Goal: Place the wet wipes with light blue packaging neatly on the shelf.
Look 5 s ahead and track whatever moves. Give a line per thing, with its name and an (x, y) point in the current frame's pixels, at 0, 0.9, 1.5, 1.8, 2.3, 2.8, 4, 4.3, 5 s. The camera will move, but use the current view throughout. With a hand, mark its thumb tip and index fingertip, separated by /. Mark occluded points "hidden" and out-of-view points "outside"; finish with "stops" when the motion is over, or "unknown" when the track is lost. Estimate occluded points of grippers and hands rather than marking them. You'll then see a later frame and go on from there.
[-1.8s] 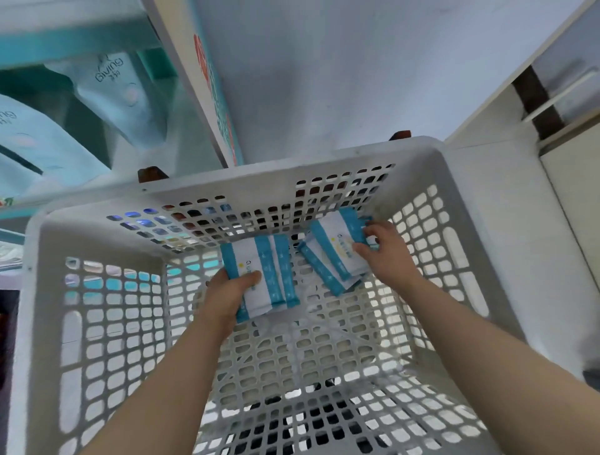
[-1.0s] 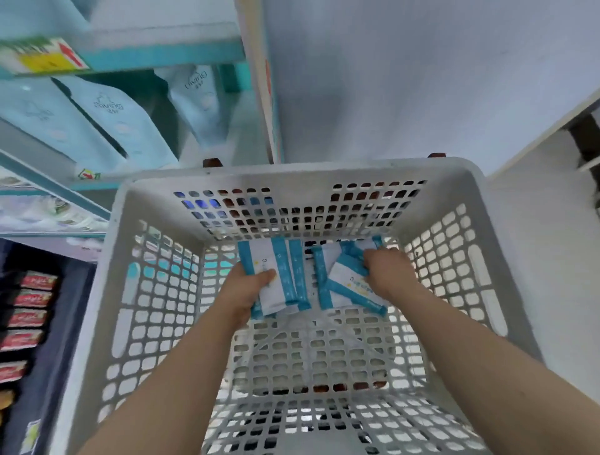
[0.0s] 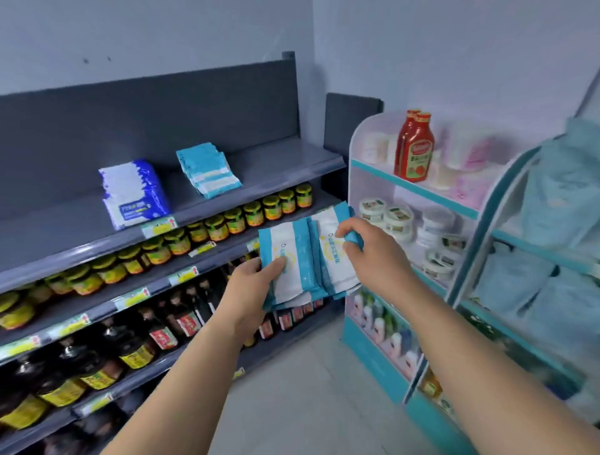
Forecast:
bunch of light blue wet wipe packs: (291, 263) (216, 170) (213, 179) (212, 182) (211, 176) (213, 177) hidden hidden hidden
bunch of light blue wet wipe packs: (336, 250) (242, 150) (235, 168) (234, 169) (232, 170) (232, 171) (218, 182) stops
left hand: (284, 262)/(289, 263) (213, 176)/(203, 169) (218, 179)/(198, 172) (216, 183)/(201, 182) (209, 180)/(205, 178) (210, 179)/(209, 182) (215, 188)/(197, 177) (219, 190)/(195, 179) (196, 161)/(194, 174)
right hand: (349, 240)/(336, 236) (250, 142)/(242, 147) (235, 170)/(232, 168) (235, 169)/(229, 160) (233, 170)/(236, 161) (236, 174)/(238, 162) (224, 181)/(220, 165) (223, 179)/(220, 164) (215, 154)/(223, 152)

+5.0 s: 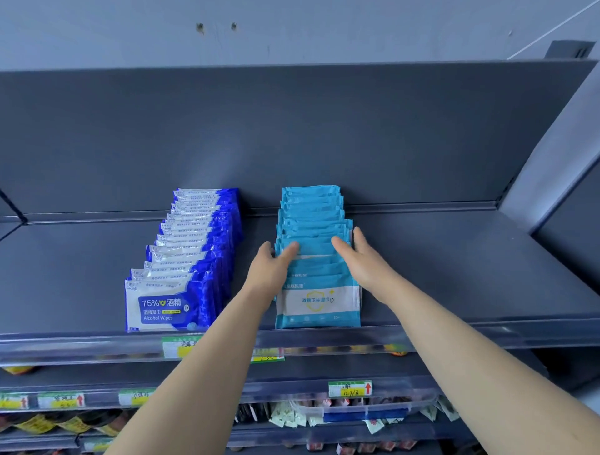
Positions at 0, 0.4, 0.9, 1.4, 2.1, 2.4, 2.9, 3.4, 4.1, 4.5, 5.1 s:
left hand: (296, 237)/(288, 248) (291, 230)/(280, 227) (288, 230)/(280, 220) (421, 357)/(419, 355) unknown
right hand: (334, 236)/(351, 224) (336, 226)/(353, 218) (335, 230)/(342, 229) (496, 385)/(500, 368) unknown

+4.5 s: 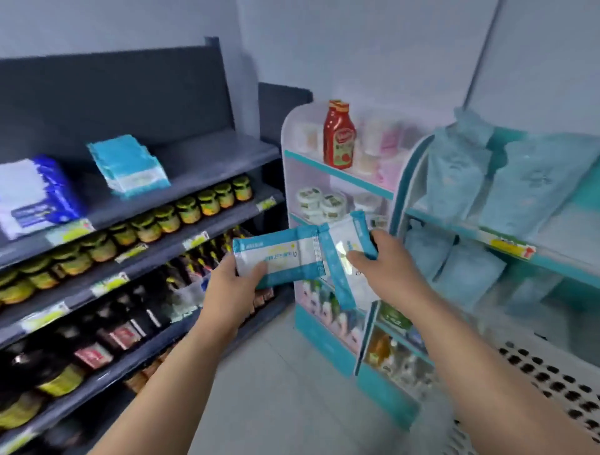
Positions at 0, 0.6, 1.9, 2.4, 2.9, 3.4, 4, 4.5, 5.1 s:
light blue wet wipe pack: (278, 257) (129, 190) (126, 179) (125, 179) hidden hidden hidden hidden hidden
light blue wet wipe pack: (350, 260) (182, 186) (152, 172) (141, 177) (141, 179) stops
left hand: (266, 260)/(260, 256) (125, 195)/(122, 194) (129, 181)/(116, 188) (138, 186)/(123, 183) (132, 175)/(123, 186) (116, 164)/(104, 162) (100, 148)/(84, 149) (104, 160)/(118, 163) (100, 148)/(113, 156)
right hand: (351, 250)/(357, 254) (174, 182)/(177, 175) (147, 170)/(141, 164) (138, 177)/(130, 166) (142, 180)/(135, 155) (140, 178)/(135, 149) (130, 143)/(139, 135) (138, 150)/(132, 155) (131, 143)/(136, 145)

